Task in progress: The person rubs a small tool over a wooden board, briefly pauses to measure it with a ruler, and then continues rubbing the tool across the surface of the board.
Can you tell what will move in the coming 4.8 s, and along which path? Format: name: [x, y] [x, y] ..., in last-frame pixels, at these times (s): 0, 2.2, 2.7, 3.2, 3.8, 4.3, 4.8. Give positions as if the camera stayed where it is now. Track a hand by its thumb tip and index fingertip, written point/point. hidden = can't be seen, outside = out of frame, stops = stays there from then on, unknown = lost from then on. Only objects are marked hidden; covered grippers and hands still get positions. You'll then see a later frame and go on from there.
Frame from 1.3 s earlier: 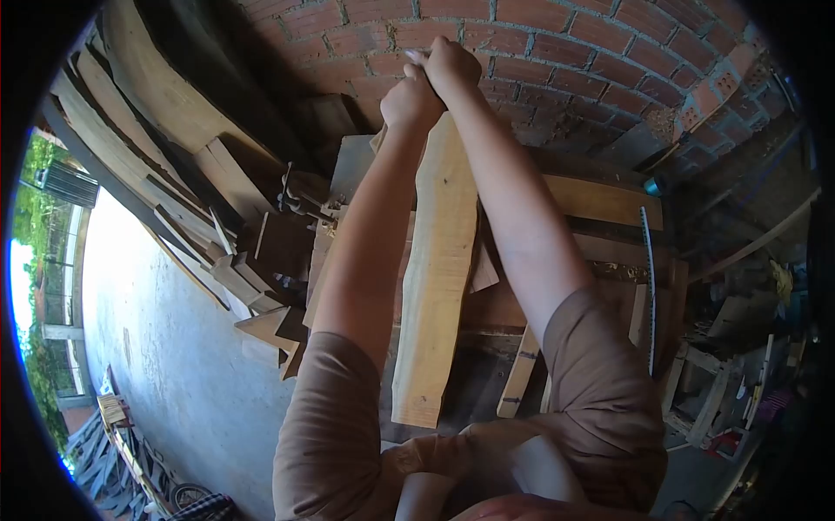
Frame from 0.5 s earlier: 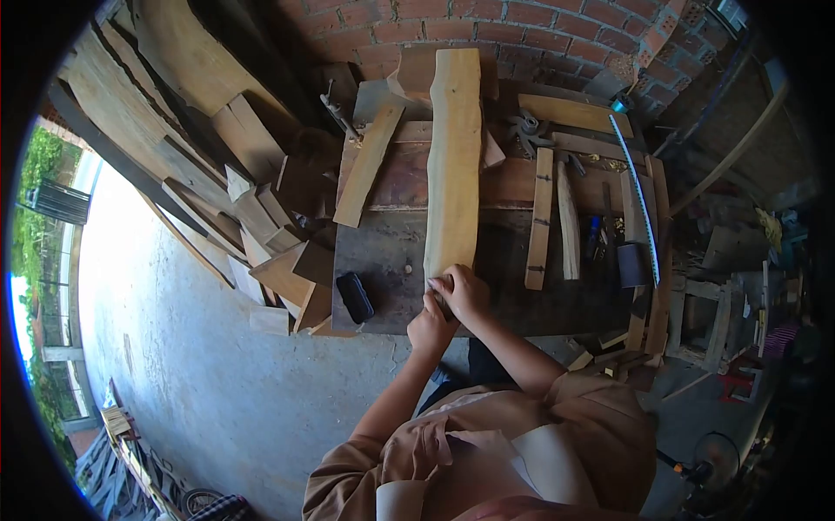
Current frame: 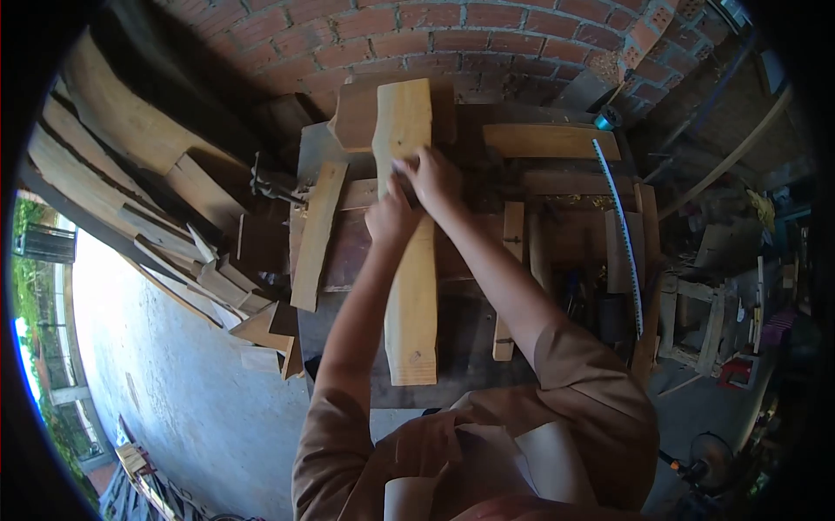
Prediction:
small wooden hand plane: [407, 186] [407, 183] [407, 183] [407, 183] [407, 183] [400, 178] [402, 247]
long metal ruler: [624, 234] outside hidden hidden hidden hidden hidden
left hand: [427, 205]/[388, 174] outside outside [328, 452]/[317, 443] [375, 370]/[348, 357] [432, 218]/[379, 194] [422, 266]/[381, 249]
right hand: [397, 162]/[417, 160] [353, 461]/[347, 452] [390, 457]/[391, 454] [436, 444]/[435, 439] [476, 298]/[490, 272] [390, 156]/[413, 148] [389, 233]/[400, 217]

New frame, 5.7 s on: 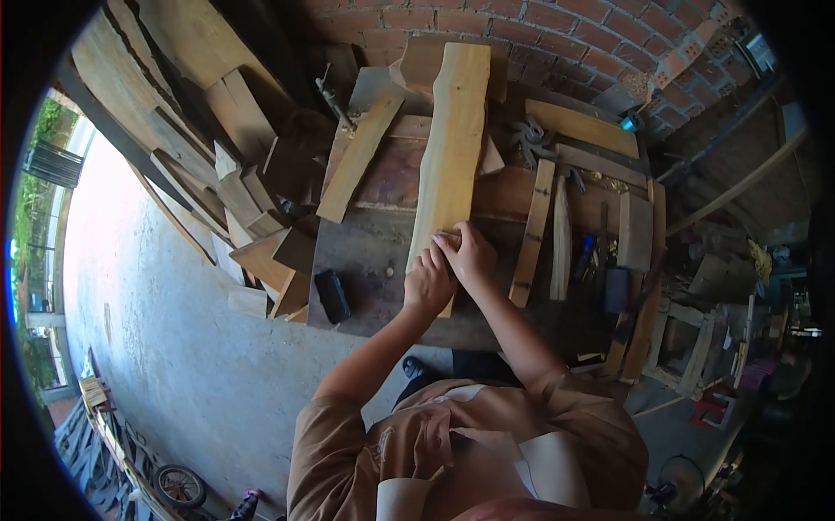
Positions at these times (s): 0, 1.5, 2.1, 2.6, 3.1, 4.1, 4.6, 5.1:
small wooden hand plane: [446, 254] [429, 291] [461, 43] [420, 167] [412, 288] [425, 105] [425, 293] [459, 57]
left hand: [456, 270]/[431, 240] [440, 303]/[416, 291] [465, 47]/[448, 41] [445, 181]/[399, 156] [433, 306]/[401, 293] [450, 125]/[401, 94] [444, 311]/[414, 302] [472, 66]/[443, 54]
right hand: [438, 237]/[458, 230] [420, 273]/[441, 270] [452, 28]/[469, 30] [403, 136]/[433, 137] [400, 267]/[425, 266] [409, 74]/[440, 73] [414, 278]/[438, 277] [447, 43]/[468, 44]

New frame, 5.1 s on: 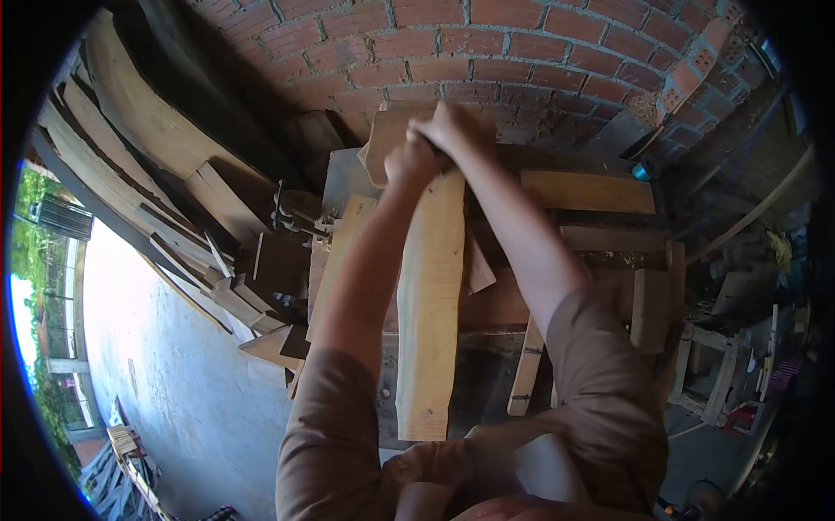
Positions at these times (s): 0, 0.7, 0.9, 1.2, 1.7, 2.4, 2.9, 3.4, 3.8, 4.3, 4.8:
small wooden hand plane: [431, 143] [423, 415] [426, 429] [436, 374] [448, 96] [438, 431] [448, 301] [436, 82] [422, 287] [391, 363] [368, 396]
left hand: [447, 154]/[411, 141] [446, 428]/[408, 413] [448, 443]/[416, 434] [460, 391]/[419, 370] [467, 114]/[424, 100] [458, 441]/[426, 429] [468, 323]/[429, 302] [462, 101]/[417, 89] [445, 316]/[393, 296] [402, 369]/[392, 368] [368, 403]/[371, 394]
right hand: [413, 126]/[440, 118] [408, 403]/[435, 398] [412, 424]/[436, 420] [422, 361]/[447, 356] [430, 81]/[458, 77] [426, 422]/[449, 420] [435, 284]/[460, 279] [424, 69]/[452, 59] [413, 275]/[450, 259] [469, 335]/[472, 344] [444, 379]/[441, 378]

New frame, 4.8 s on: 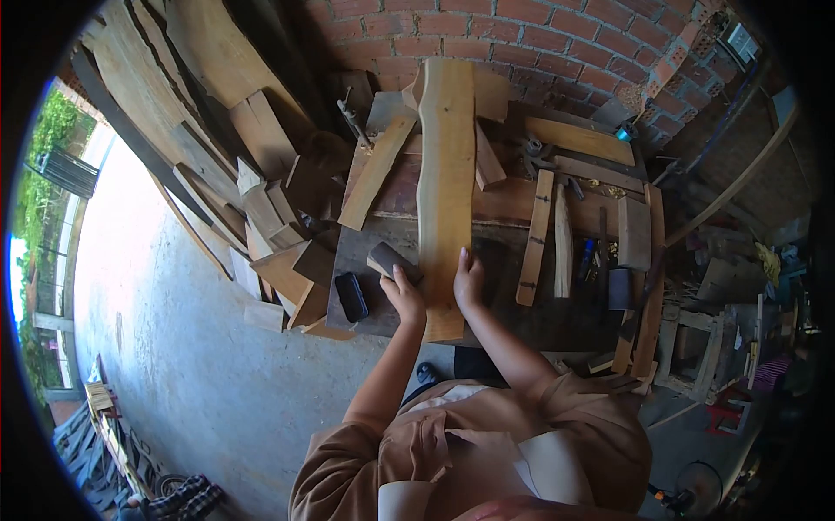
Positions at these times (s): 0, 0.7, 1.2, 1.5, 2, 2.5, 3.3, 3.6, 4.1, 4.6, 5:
small wooden hand plane: [393, 264] [371, 304] [384, 299] [406, 312] [423, 330] [432, 358] [401, 102] [401, 134] [424, 371] [413, 247] [388, 79]
long pale wavy-edged wooden board: [446, 189] [413, 235] stops
left hand: [394, 267]/[395, 267] [381, 308]/[372, 306] [397, 309]/[374, 305] [419, 324]/[396, 321] [443, 336]/[413, 330] [451, 368]/[415, 350] [409, 108]/[389, 102] [421, 147]/[382, 129] [443, 381]/[403, 366] [428, 256]/[394, 237] [398, 85]/[375, 80]
right hand: [464, 249]/[459, 259] [434, 285]/[437, 294] [442, 288]/[452, 276] [416, 292]/[428, 273] [413, 319]/[428, 306] [422, 345]/[440, 335] [390, 91]/[407, 87] [384, 118]/[408, 114] [408, 365]/[427, 354] [400, 232]/[418, 226] [380, 65]/[396, 61]

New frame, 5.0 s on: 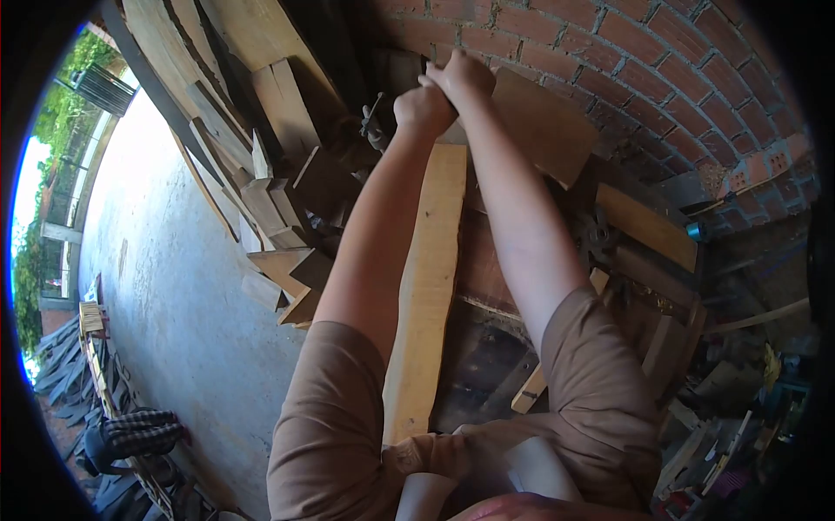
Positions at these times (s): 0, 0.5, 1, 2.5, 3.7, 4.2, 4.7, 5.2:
small wooden hand plane: [438, 91] [391, 370] [395, 431] [382, 451] [429, 148] [391, 449] [411, 341] [444, 86]
left hand: [451, 106]/[420, 89] [417, 385]/[365, 345] [414, 442]/[372, 417] [403, 461]/[363, 435] [459, 172]/[410, 151] [411, 461]/[372, 432] [435, 366]/[392, 326] [462, 101]/[429, 91]
right hand: [431, 70]/[456, 67] [373, 347]/[404, 341] [380, 417]/[405, 412] [366, 440]/[391, 435] [405, 122]/[449, 123] [377, 436]/[400, 436] [401, 324]/[427, 323] [425, 63]/[458, 63]

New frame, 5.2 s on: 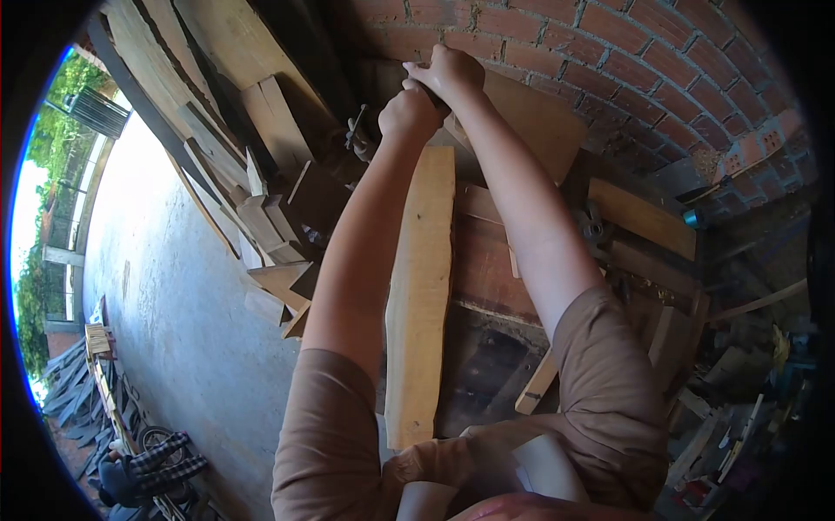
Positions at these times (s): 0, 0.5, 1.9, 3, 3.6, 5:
small wooden hand plane: [425, 94] [417, 412] [416, 172] [418, 277] [409, 153] [417, 114]
left hand: [443, 107]/[411, 99] [439, 432]/[400, 395] [444, 207]/[402, 184] [444, 301]/[398, 259] [436, 180]/[391, 160] [429, 127]/[402, 119]
right hand: [405, 72]/[438, 69] [404, 398]/[432, 397] [400, 148]/[439, 139] [404, 256]/[430, 251] [385, 127]/[427, 126] [400, 92]/[422, 95]

